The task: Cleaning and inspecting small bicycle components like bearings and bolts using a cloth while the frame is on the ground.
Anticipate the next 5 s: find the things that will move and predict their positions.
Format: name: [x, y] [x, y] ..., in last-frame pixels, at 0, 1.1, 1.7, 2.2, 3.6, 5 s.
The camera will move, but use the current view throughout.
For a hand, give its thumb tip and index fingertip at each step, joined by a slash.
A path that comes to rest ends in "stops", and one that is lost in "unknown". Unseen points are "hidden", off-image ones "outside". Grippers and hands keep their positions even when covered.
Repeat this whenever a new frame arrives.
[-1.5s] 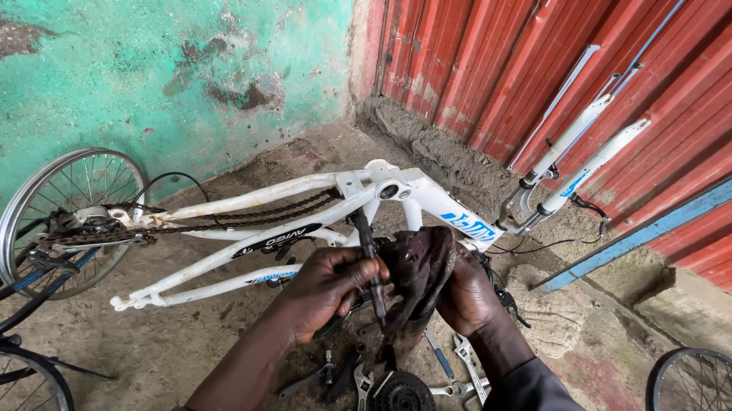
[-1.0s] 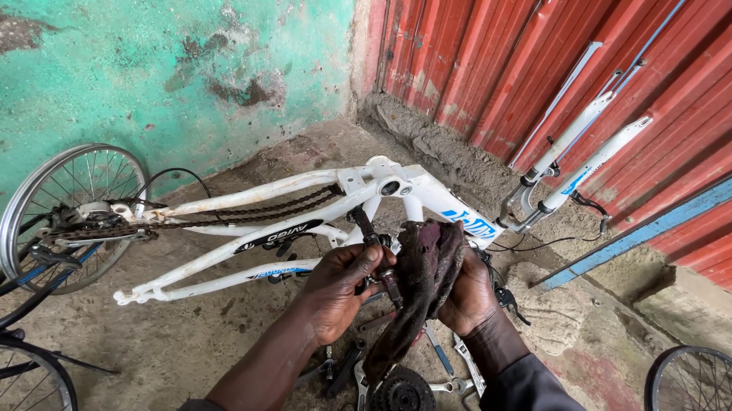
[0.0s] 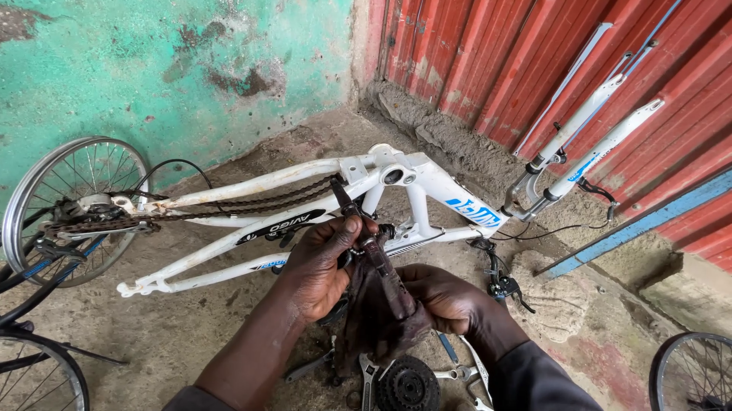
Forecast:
dark metal bottom bracket spindle: [368, 245] [357, 230] [383, 269] [381, 279] [381, 288] [367, 244]
dark greasy cloth: [383, 314] [393, 292] [401, 278] [403, 285] [397, 283] [395, 288]
left hand: [357, 220]/[372, 229] [349, 226]/[360, 230] [387, 284]/[381, 277] [386, 289]/[382, 290] [393, 294]/[377, 293] [370, 240]/[366, 248]
right hand: [398, 291]/[388, 284] [411, 272]/[405, 268] [385, 254]/[383, 263] [390, 262]/[394, 274] [397, 240]/[378, 262] [405, 242]/[383, 276]

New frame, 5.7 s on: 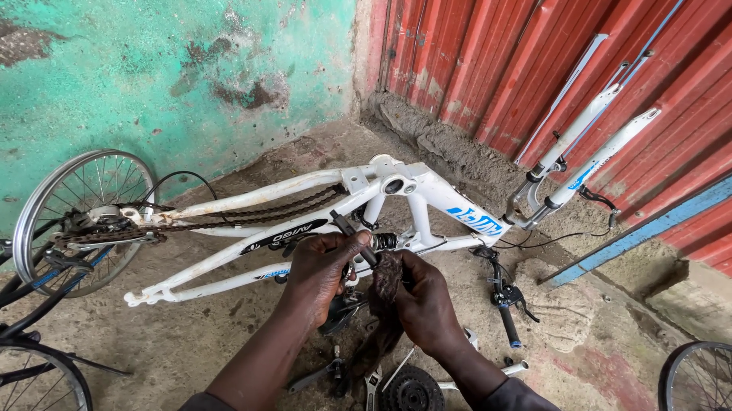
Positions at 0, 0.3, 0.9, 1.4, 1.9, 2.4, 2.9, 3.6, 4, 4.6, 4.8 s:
dark metal bottom bracket spindle: [359, 244] [367, 244] [369, 241] [368, 256] [367, 249] [360, 246] [355, 238] [355, 243] [352, 243] [357, 270] [359, 273]
dark greasy cloth: [385, 295] [397, 286] [401, 290] [398, 279] [415, 299] [408, 303] [392, 289] [384, 286] [402, 291] stops
silver caged ball bearing ring: [345, 274] [357, 272] [361, 281] [371, 287] [357, 274] [350, 271] [365, 260] [392, 250] [407, 244] stops
left hand: [367, 240]/[360, 256] [372, 246]/[369, 255] [375, 245]/[374, 265] [386, 254]/[393, 255] [367, 241]/[386, 233] [357, 233]/[379, 228] [347, 223]/[371, 220] [370, 236]/[378, 226] [359, 232]/[366, 246] [384, 251]/[382, 256] [388, 254]/[391, 244]
right hand: [382, 281]/[376, 276] [398, 258]/[391, 260] [400, 255]/[399, 258] [401, 255]/[402, 248] [420, 253]/[400, 250] [407, 266]/[395, 266] [395, 255]/[382, 256] [383, 269]/[385, 266] [412, 246]/[401, 253] [406, 246]/[397, 258] [413, 241]/[400, 255]

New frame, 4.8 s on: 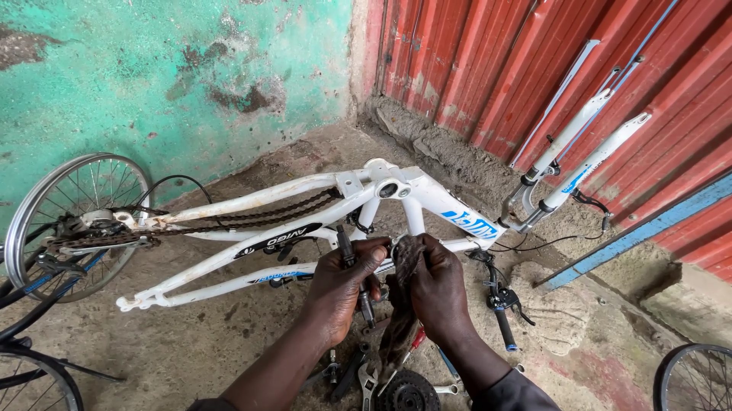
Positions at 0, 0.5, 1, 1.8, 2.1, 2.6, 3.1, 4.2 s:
dark metal bottom bracket spindle: [356, 275] [375, 292] [356, 268] [349, 265] [358, 273] [352, 268] [357, 274] [344, 253]
dark greasy cloth: [401, 297] [407, 300] [396, 296] [393, 296] [397, 292] [400, 296] [396, 303] [372, 282]
silver caged ball bearing ring: [399, 249] [412, 239] [386, 247] [387, 248] [391, 248] [389, 248] [389, 249] [378, 242]
left hand: [384, 256]/[387, 246] [404, 269]/[409, 244] [386, 256]/[384, 251] [379, 250]/[374, 243] [390, 256]/[388, 241] [383, 249]/[385, 236] [385, 254]/[390, 236] [364, 240]/[368, 244]
right hand: [409, 244]/[396, 257] [420, 239]/[419, 250] [396, 250]/[381, 260] [395, 250]/[393, 259] [399, 249]/[391, 261] [397, 253]/[385, 256] [392, 271]/[383, 252] [374, 289]/[374, 278]

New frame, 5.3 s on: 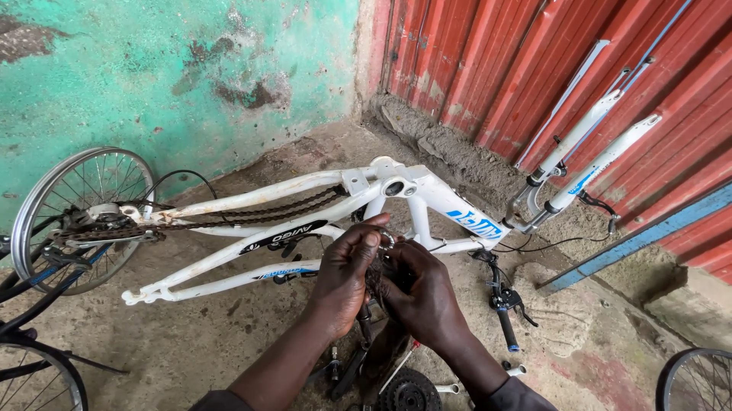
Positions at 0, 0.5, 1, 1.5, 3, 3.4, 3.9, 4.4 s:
dark metal bottom bracket spindle: [361, 314] [350, 306] [357, 319] [355, 322] [354, 334] [350, 327] [347, 320] [344, 312]
dark greasy cloth: [387, 285] [403, 281] [404, 288] [411, 288] [403, 301] [403, 294] [389, 307] [412, 291]
silver caged ball bearing ring: [384, 240] [355, 226] [371, 271] [369, 267] [371, 277] [367, 271] [362, 263] [358, 254]
black round bearing cup: hidden hidden [390, 245] [387, 246] [384, 252] [383, 245] [381, 253] [366, 234]
left hand: [376, 240]/[387, 237] [348, 226]/[357, 221] [375, 244]/[384, 264] [372, 247]/[383, 249] [375, 242]/[384, 270] [371, 239]/[373, 255] [380, 253]/[378, 253] [358, 231]/[366, 237]
right hand: [378, 285]/[378, 263] [400, 270]/[398, 251] [403, 258]/[400, 244] [415, 253]/[407, 237] [396, 254]/[398, 255] [393, 263]/[383, 245] [396, 271]/[377, 263] [427, 251]/[418, 235]

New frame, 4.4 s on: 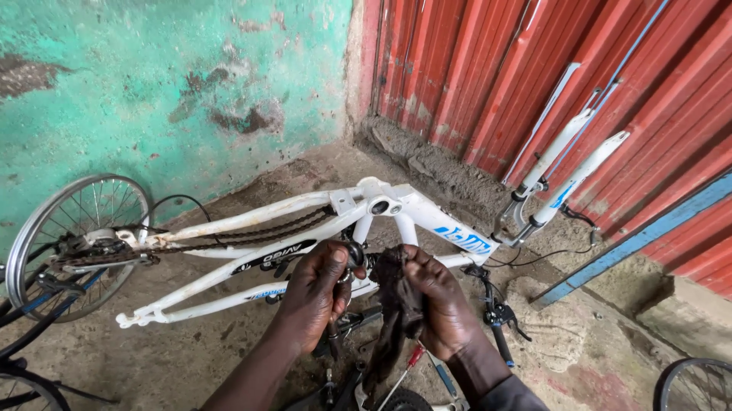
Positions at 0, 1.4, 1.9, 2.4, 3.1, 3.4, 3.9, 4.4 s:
dark metal bottom bracket spindle: [332, 331] hidden hidden hidden [348, 401] [342, 409] outside hidden
dark greasy cloth: [397, 308] [367, 397] [357, 390] [353, 385] [404, 384] [405, 379] [403, 405] outside
black round bearing cup: [352, 255] [351, 328] [334, 314] [329, 316] [361, 307] [364, 319] [370, 329] [374, 349]
left hand: [343, 252]/[353, 258] [339, 309]/[352, 319] [323, 292]/[330, 301] [330, 294]/[331, 295] [345, 304]/[356, 323] [347, 313]/[359, 331] [357, 321]/[358, 343] [369, 330]/[370, 351]
right hand: [409, 269]/[402, 254] [356, 366]/[360, 354] [376, 363]/[377, 348] [360, 370]/[365, 370] [439, 361]/[421, 344] [431, 351]/[408, 318] [398, 355]/[393, 333] [383, 374]/[381, 363]

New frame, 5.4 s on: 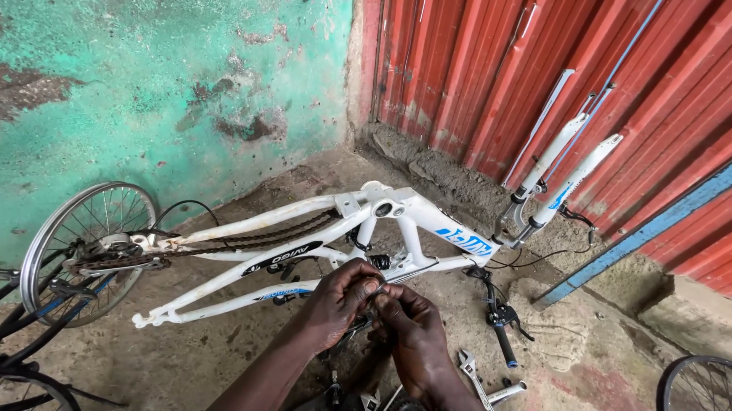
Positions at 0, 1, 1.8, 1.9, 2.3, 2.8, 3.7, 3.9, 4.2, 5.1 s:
dark greasy cloth: [377, 348] [399, 342] [402, 385] [396, 381] [389, 355] [397, 346] [388, 339] [394, 343] [402, 337] [388, 321]
silver caged ball bearing ring: hidden hidden hidden hidden hidden [356, 319] [355, 326] [359, 327] [364, 333] [359, 328]
black round bearing cup: [376, 290] [389, 286] [376, 305] [374, 301] [380, 297] [374, 289] [378, 299] [381, 302] [383, 313] [379, 306]
left hand: [377, 286]/[380, 286] [378, 306]/[397, 269] [370, 298]/[380, 306] [370, 295]/[382, 298] [380, 303]/[395, 291] [364, 286]/[391, 277] [374, 300]/[380, 305] [377, 297]/[387, 300] [386, 308]/[387, 319] [382, 301]/[378, 312]
right hand: [379, 303]/[375, 295] [389, 307]/[393, 301] [385, 332]/[374, 313] [383, 328]/[372, 314] [393, 319]/[382, 308] [415, 304]/[408, 296] [410, 298]/[404, 294] [410, 297]/[403, 296] [413, 296]/[409, 296] [418, 289]/[408, 294]

